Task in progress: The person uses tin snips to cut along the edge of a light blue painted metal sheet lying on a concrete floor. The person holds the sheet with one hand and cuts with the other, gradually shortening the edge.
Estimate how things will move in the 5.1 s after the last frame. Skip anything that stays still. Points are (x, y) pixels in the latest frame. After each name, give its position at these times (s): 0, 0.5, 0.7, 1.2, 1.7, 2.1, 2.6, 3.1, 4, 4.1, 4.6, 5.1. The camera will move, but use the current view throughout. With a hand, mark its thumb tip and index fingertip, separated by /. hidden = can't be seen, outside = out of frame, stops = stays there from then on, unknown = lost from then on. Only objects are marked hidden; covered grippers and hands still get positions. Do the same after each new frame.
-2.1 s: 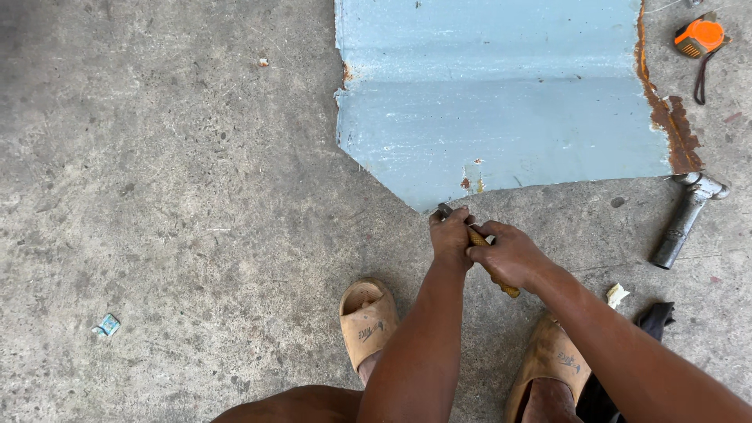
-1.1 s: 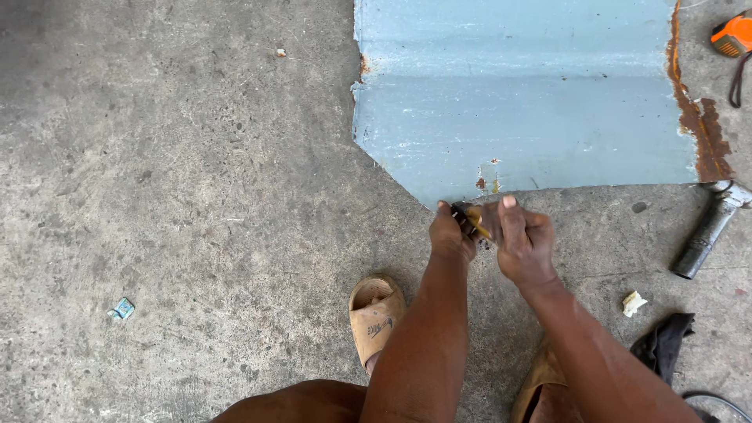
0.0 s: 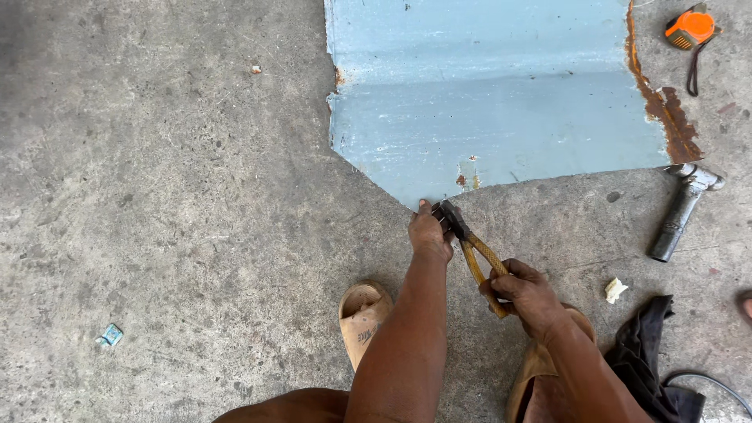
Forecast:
yellow-handled snips: (474, 249) (474, 248) (472, 245) (469, 242) (477, 246) (475, 222) (464, 220) (449, 193) (464, 250) (466, 251) (464, 244) (461, 242)
left hand: (421, 205)/(432, 207) (423, 203)/(433, 206) (424, 202)/(435, 205) (425, 201)/(436, 203) (469, 199)/(472, 209) (468, 201)/(465, 211) (458, 187)/(451, 201) (416, 200)/(412, 212) (410, 199)/(410, 201) (412, 198)/(399, 210) (410, 204)/(410, 204) (412, 200)/(406, 206)
right hand: (494, 284)/(494, 278) (490, 281)/(490, 277) (487, 278)/(488, 274) (474, 270)/(480, 278) (475, 258)/(484, 277) (471, 238)/(476, 249) (487, 230)/(476, 259) (468, 144)/(457, 192) (475, 273)/(472, 267) (479, 275)/(471, 264) (470, 267)/(468, 264) (472, 256)/(465, 276)

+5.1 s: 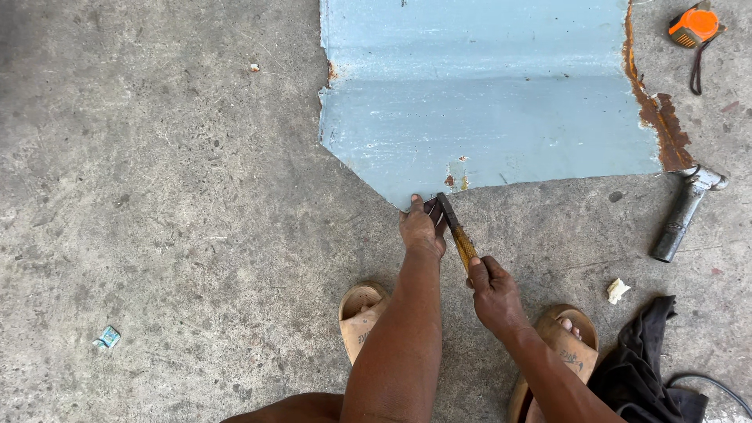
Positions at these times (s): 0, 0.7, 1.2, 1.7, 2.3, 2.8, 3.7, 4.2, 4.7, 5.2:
yellow-handled snips: (463, 242) (470, 250) (466, 232) (460, 216) (462, 179) (543, 190) (517, 169) (512, 193) (507, 182) (509, 132)
light blue metal sheet: (483, 93) (482, 92) (482, 92) (484, 91) (481, 91) (484, 88) (483, 80) (485, 76) (485, 76) (494, 88)
left hand: (413, 199)/(407, 206) (463, 204)/(442, 196) (461, 200)/(444, 198) (425, 187)/(445, 194) (430, 196)/(438, 196) (432, 185)/(445, 188) (440, 167)/(446, 172) (444, 156)/(451, 161) (448, 161)/(453, 166) (455, 184)/(465, 187)
right hand: (474, 257)/(467, 277) (458, 278)/(453, 263) (474, 267)/(462, 274) (472, 232)/(470, 253) (469, 138)/(476, 144) (580, 170)/(568, 182) (556, 155)/(543, 157) (550, 205)/(524, 175) (535, 168)/(510, 164) (520, 77)/(502, 99)

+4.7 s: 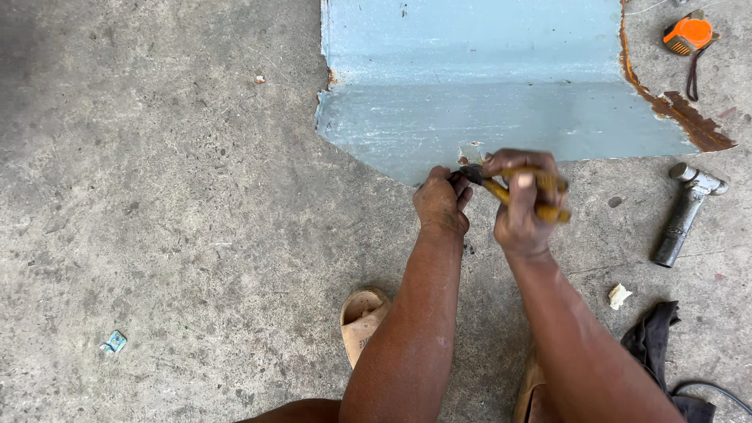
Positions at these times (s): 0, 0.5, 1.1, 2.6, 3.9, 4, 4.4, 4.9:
yellow-handled snips: (501, 187) (503, 139) (577, 177) (526, 209) (599, 169) (595, 168) (585, 167) (568, 176)
left hand: (447, 168)/(451, 173) (453, 190)/(464, 193) (453, 180)/(469, 179) (451, 162)/(460, 166) (451, 184)/(456, 181) (449, 177)/(451, 175) (454, 174)/(457, 166) (456, 173)/(452, 170)
right hand: (527, 172)/(503, 169) (511, 87)/(495, 108) (651, 163)/(626, 155) (540, 223)/(538, 203) (685, 135)/(646, 135) (675, 141)/(654, 146) (663, 160)/(622, 164) (637, 174)/(626, 153)

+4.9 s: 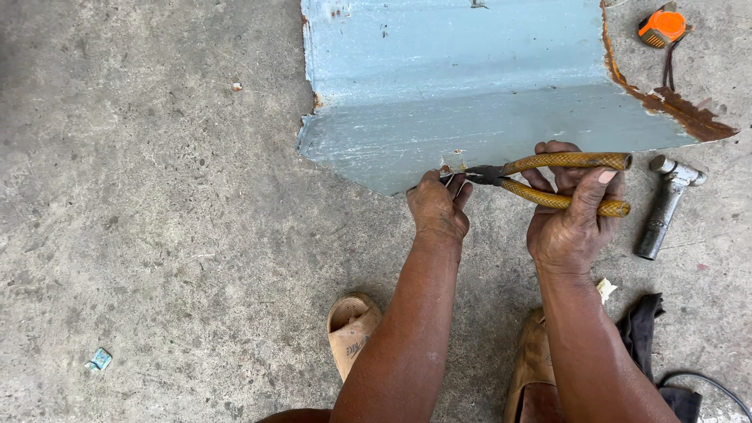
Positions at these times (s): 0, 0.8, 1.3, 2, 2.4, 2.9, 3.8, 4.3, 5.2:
yellow-handled snips: (541, 179) (518, 204) (515, 193) (513, 204) (509, 197) (515, 199) (493, 141) (585, 161) (550, 171)
left hand: (435, 176)/(432, 173) (434, 168)/(432, 174) (435, 170)/(432, 175) (435, 171)/(432, 178) (432, 171)/(431, 178) (432, 171)/(431, 178) (433, 186)/(424, 194) (443, 179)/(444, 178) (446, 176)/(441, 179)
right hand: (606, 175)/(597, 153) (547, 207)/(532, 183) (550, 193)/(534, 165) (537, 207)/(527, 183) (541, 201)/(524, 172) (548, 203)/(538, 176) (507, 96)/(485, 109) (663, 130)/(649, 127) (612, 160)/(600, 147)

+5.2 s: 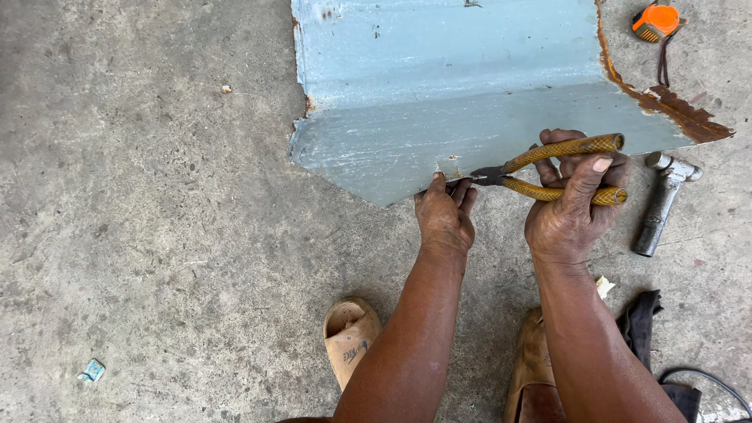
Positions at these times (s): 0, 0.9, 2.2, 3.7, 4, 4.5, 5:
yellow-handled snips: (543, 173) (513, 160) (558, 180) (502, 144) (547, 129) (583, 165) (564, 177)
left hand: (438, 177)/(433, 180) (440, 190)/(438, 199) (444, 177)/(430, 178) (436, 195)/(431, 197) (456, 178)/(447, 177) (449, 172)/(434, 179) (450, 173)/(442, 176)
right hand: (605, 161)/(593, 148) (547, 119)/(523, 130) (632, 173)/(616, 148) (522, 78)/(505, 107) (602, 60)/(564, 70) (663, 138)/(641, 124) (631, 161)/(611, 145)

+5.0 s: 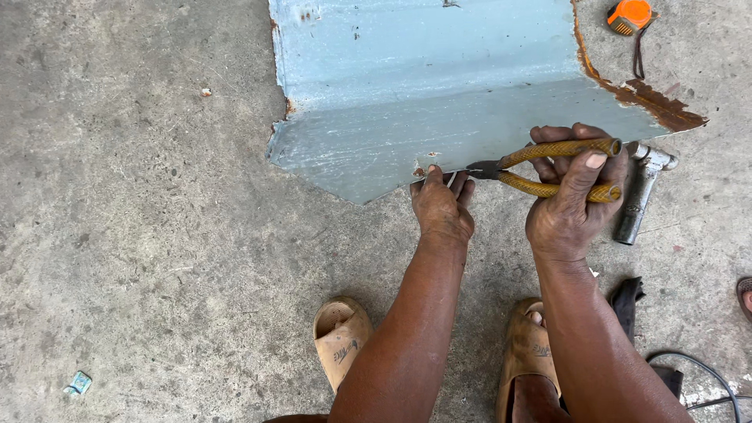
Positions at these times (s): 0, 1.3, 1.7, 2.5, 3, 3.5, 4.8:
yellow-handled snips: (538, 169) (585, 140) (558, 161) (546, 172) (537, 183) (506, 142) (558, 167)
left hand: (433, 170)/(425, 173) (432, 180)/(416, 190) (433, 173)/(416, 181) (432, 172)/(419, 174) (432, 173)/(424, 171) (430, 189)/(423, 192) (463, 177)/(438, 181)
right hand: (599, 152)/(582, 137) (668, 96)/(632, 86) (625, 140)/(605, 120) (602, 157)/(593, 136) (580, 178)/(568, 155) (533, 84)/(515, 99) (622, 147)/(601, 131)

